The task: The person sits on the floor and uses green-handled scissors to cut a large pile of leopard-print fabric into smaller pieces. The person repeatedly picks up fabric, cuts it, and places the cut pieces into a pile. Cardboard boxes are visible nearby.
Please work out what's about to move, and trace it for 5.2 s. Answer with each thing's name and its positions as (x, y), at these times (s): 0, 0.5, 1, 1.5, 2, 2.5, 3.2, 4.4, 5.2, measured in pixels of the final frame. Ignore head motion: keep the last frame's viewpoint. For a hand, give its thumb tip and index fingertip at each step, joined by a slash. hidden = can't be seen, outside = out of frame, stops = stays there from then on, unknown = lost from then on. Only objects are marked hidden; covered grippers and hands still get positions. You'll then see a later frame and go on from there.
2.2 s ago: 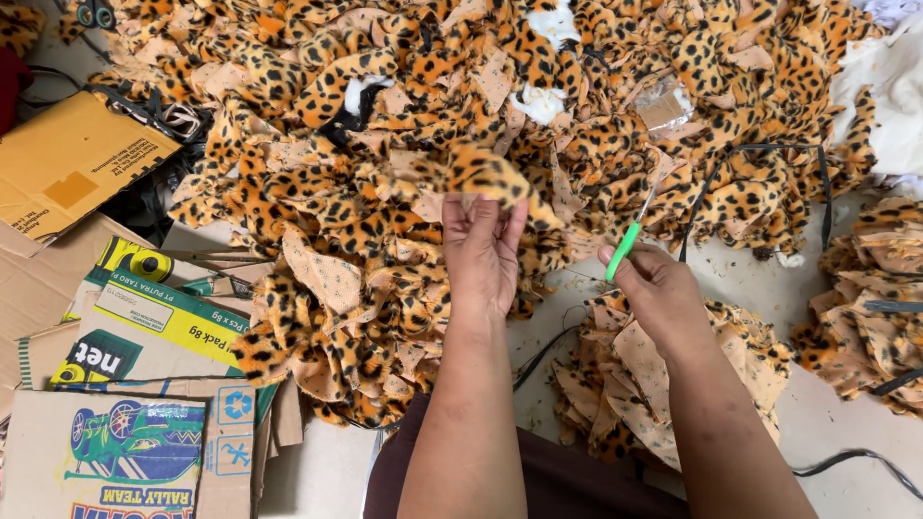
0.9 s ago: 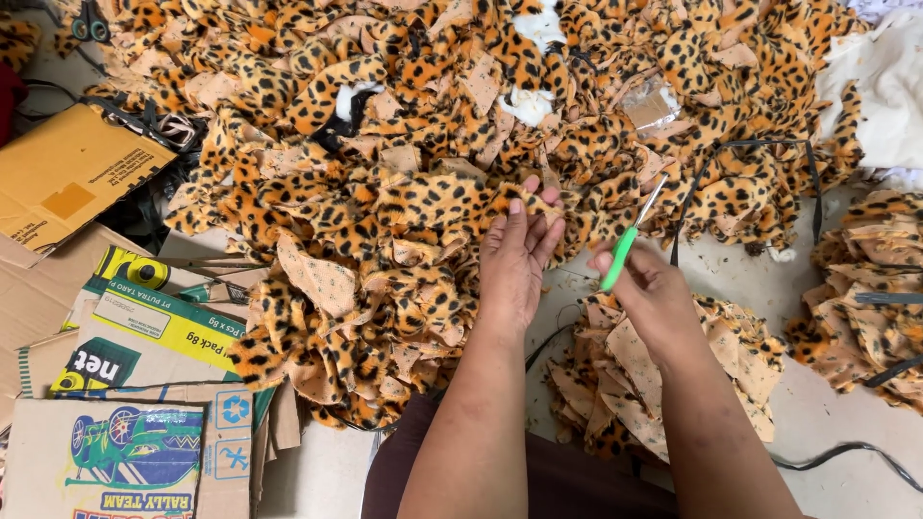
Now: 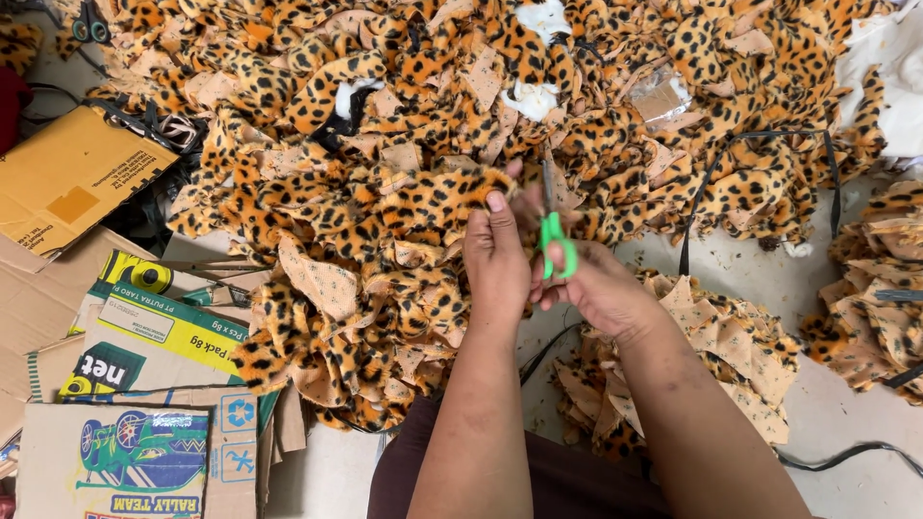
green-handled scissors: (551, 219) (657, 198) (704, 217) (814, 230) outside outside outside outside (709, 363)
long tapered leopard-print fabric piece: (450, 196) (529, 203) (543, 212) (670, 252) (758, 349) (657, 368) (749, 362) (686, 370) (686, 370)
left hand: (493, 193)/(512, 234) (590, 252)/(581, 255) (590, 277)/(587, 271) (618, 292)/(613, 279) (778, 421)/(759, 410) (715, 430)/(690, 399) (857, 502)/(807, 488) (765, 490)/(754, 446) (719, 397)/(705, 339)
right hand: (550, 248)/(532, 275) (647, 216)/(601, 228) (666, 235)/(633, 234) (779, 259)/(728, 255) outside (921, 459)/(822, 424) outside outside/(882, 364) (675, 379)/(715, 334)

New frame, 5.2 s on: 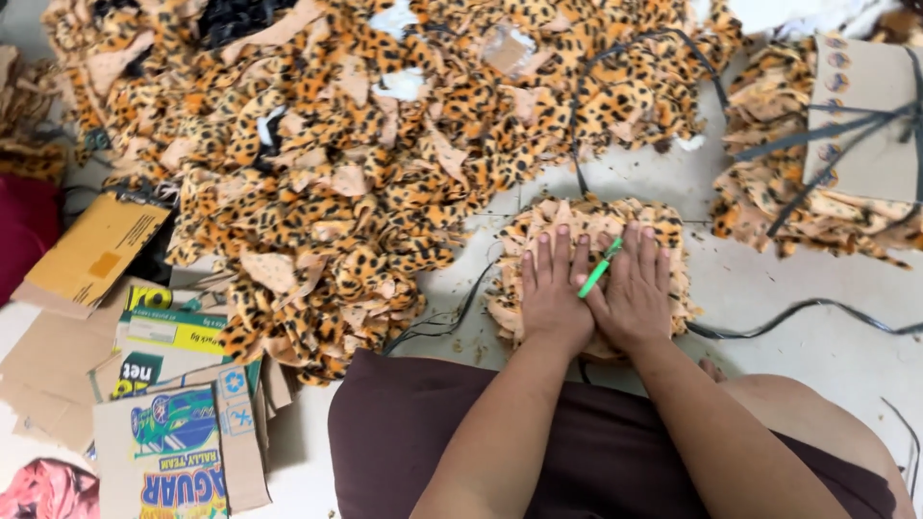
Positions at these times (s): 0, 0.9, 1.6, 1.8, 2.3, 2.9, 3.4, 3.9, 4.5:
green-handled scissors: (606, 261) (358, 118) outside (302, 26) (377, 174) (406, 185) (370, 186) (406, 183) (657, 187)
curved leopard-print fabric scrap: hidden hidden (261, 62) (304, 105) (344, 167) (321, 168) (320, 173) (311, 168) (404, 201)
left hand: (604, 283)/(585, 238) (320, 200)/(304, 193) (289, 198)/(279, 178) (328, 165)/(310, 132) (324, 166)/(344, 141) (339, 159)/(375, 186) (337, 168)/(361, 180) (328, 166)/(355, 172) (404, 214)/(434, 213)
right hand: (576, 281)/(610, 236) (330, 144)/(339, 143) outside/(297, 26) (310, 59)/(316, 76) (373, 204)/(388, 228) (420, 195)/(408, 234) (368, 197)/(376, 224) (422, 190)/(405, 236) (650, 231)/(588, 223)

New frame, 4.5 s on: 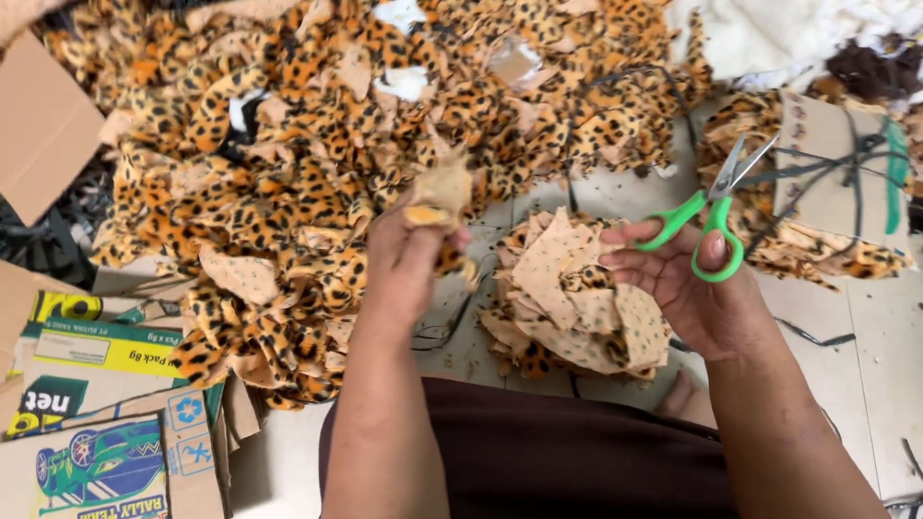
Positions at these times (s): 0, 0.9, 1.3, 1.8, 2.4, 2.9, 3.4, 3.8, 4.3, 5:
green-handled scissors: (712, 199) (750, 207) (782, 214) (766, 240) (678, 226) (664, 208) (649, 246) (669, 224) (670, 246) (677, 266)
curved leopard-print fabric scrap: (440, 199) (626, 287) (650, 261) (616, 265) (613, 253) (599, 249) (610, 246) (615, 239) (607, 250) (607, 250)
short leopard-print fabric strip: hidden hidden (445, 287) (445, 287) (445, 287) (445, 287) (445, 287) (445, 287) (445, 287) (431, 268)
left hand: (443, 213)/(469, 214) (615, 299)/(597, 346) (636, 278)/(623, 312) (575, 266)/(550, 262) (558, 244)/(549, 252) (546, 239)/(534, 249) (592, 263)/(595, 252) (613, 260)/(605, 253) (589, 257)/(597, 224) (460, 282)/(453, 278)
right hand: (713, 241)/(627, 231) (752, 234)/(635, 234) (784, 229)/(677, 232) (736, 251)/(702, 252) (672, 257)/(676, 220) (661, 239)/(670, 210) (656, 269)/(671, 235) (659, 256)/(675, 229) (644, 260)/(659, 240) (636, 278)/(643, 255)

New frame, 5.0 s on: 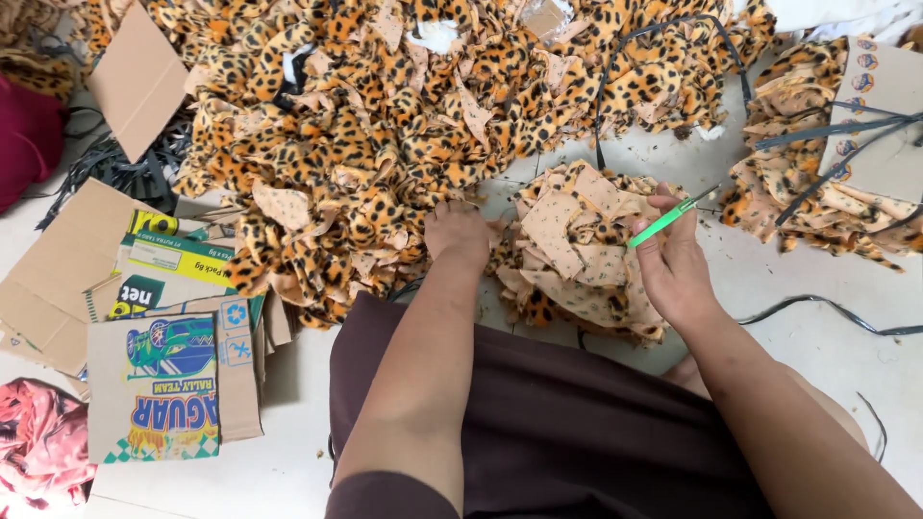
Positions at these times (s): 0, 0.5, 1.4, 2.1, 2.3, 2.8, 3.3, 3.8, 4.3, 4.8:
green-handled scissors: (678, 212) (634, 227) (681, 155) (683, 239) (684, 248) (714, 243) (735, 221) (703, 180) (744, 193) (712, 184)
curved leopard-print fabric scrap: (606, 193) (606, 193) (606, 193) (606, 193) (606, 193) (606, 193) (606, 193) (650, 193) (641, 213) (641, 213)
short leopard-print fabric strip: (442, 210) (418, 181) (597, 232) (624, 267) (626, 272) (638, 287) (657, 278) stops
left hand: (479, 233)/(474, 230) (401, 152)/(417, 157) (589, 236)/(597, 199) (574, 256)/(561, 241) (575, 264)/(565, 248) (574, 275)/(584, 261) (609, 253)/(613, 238) (617, 215)/(617, 201) (567, 212)/(586, 203) (565, 208)/(594, 196)
right hand: (632, 221)/(647, 202) (588, 254)/(580, 242) (633, 211)/(659, 167) (662, 274)/(679, 255) (667, 282)/(680, 260) (701, 282)/(715, 262) (709, 250)/(728, 228) (690, 214)/(727, 186) (713, 221)/(733, 214) (691, 222)/(722, 205)

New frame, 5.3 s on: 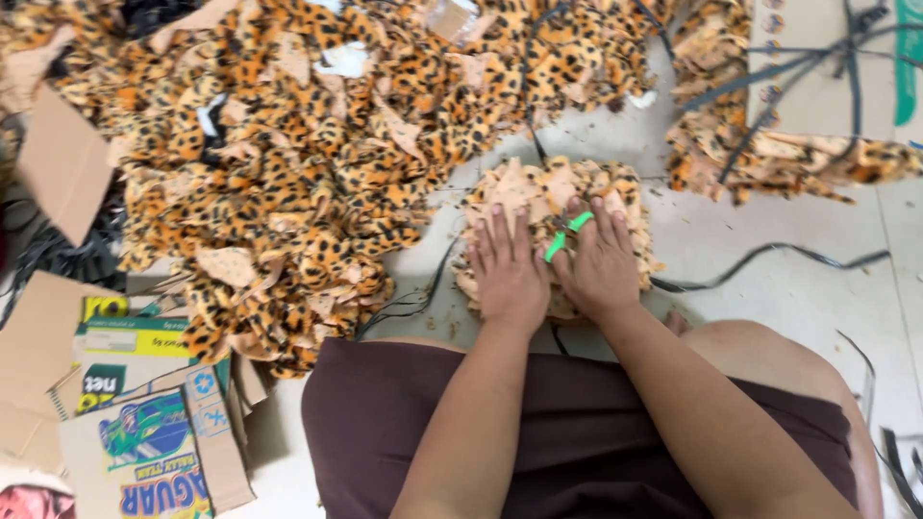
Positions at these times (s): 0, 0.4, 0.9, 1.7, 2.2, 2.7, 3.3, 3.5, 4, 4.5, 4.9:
green-handled scissors: (567, 231) (578, 233) (449, 279) (247, 179) (424, 187) (585, 122) (502, 169) (493, 163) (525, 183) (578, 139) (652, 200)
oval leopard-print fabric scrap with beige backing: (226, 265) (226, 265) (226, 265) (297, 261) (363, 249) (546, 202) (518, 237) (505, 234) (506, 237) (508, 223) (508, 223)
left hand: (540, 254)/(521, 212) (539, 253)/(512, 210) (263, 257)/(282, 227) (258, 260)/(296, 243) (318, 234)/(369, 226) (483, 231)/(467, 177) (513, 258)/(507, 260) (499, 266)/(493, 266) (508, 263)/(493, 258) (464, 253)/(465, 227) (538, 265)/(534, 230)
right hand: (552, 249)/(583, 223) (563, 250)/(585, 237) (446, 302)/(442, 268) (213, 227)/(258, 191) (379, 236)/(406, 185) (587, 173)/(594, 120) (541, 191)/(510, 158) (527, 175)/(502, 152) (552, 197)/(534, 167) (563, 162)/(559, 150) (622, 214)/(624, 208)

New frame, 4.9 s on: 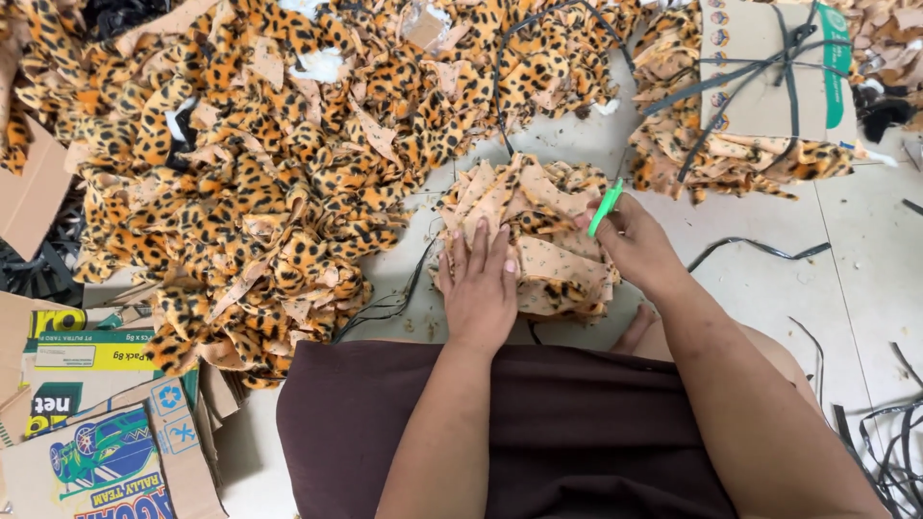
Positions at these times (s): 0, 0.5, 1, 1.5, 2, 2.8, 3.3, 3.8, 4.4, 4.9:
green-handled scissors: (613, 195) (560, 227) (559, 226) (419, 180) (256, 140) (267, 41) (317, 154) (357, 170) (327, 181) (301, 173)
small orange leopard-print fabric scrap: hidden hidden hidden hidden (249, 155) (265, 110) (266, 153) (246, 150) (273, 158) (228, 167)
left hand: (510, 260)/(505, 227) (529, 253)/(512, 206) (531, 248)/(513, 209) (301, 201)/(306, 189) (316, 191)/(319, 191) (304, 139)/(322, 146) (243, 155)/(289, 160) (249, 144)/(310, 192) (273, 173)/(331, 188) (223, 177)/(298, 196)
right hand: (586, 208)/(588, 204) (533, 249)/(555, 216) (531, 248)/(543, 211) (391, 207)/(392, 199) (261, 175)/(261, 162) (262, 88)/(265, 100) (293, 191)/(333, 212) (373, 177)/(363, 231) (335, 195)/(347, 230) (299, 184)/(323, 222)

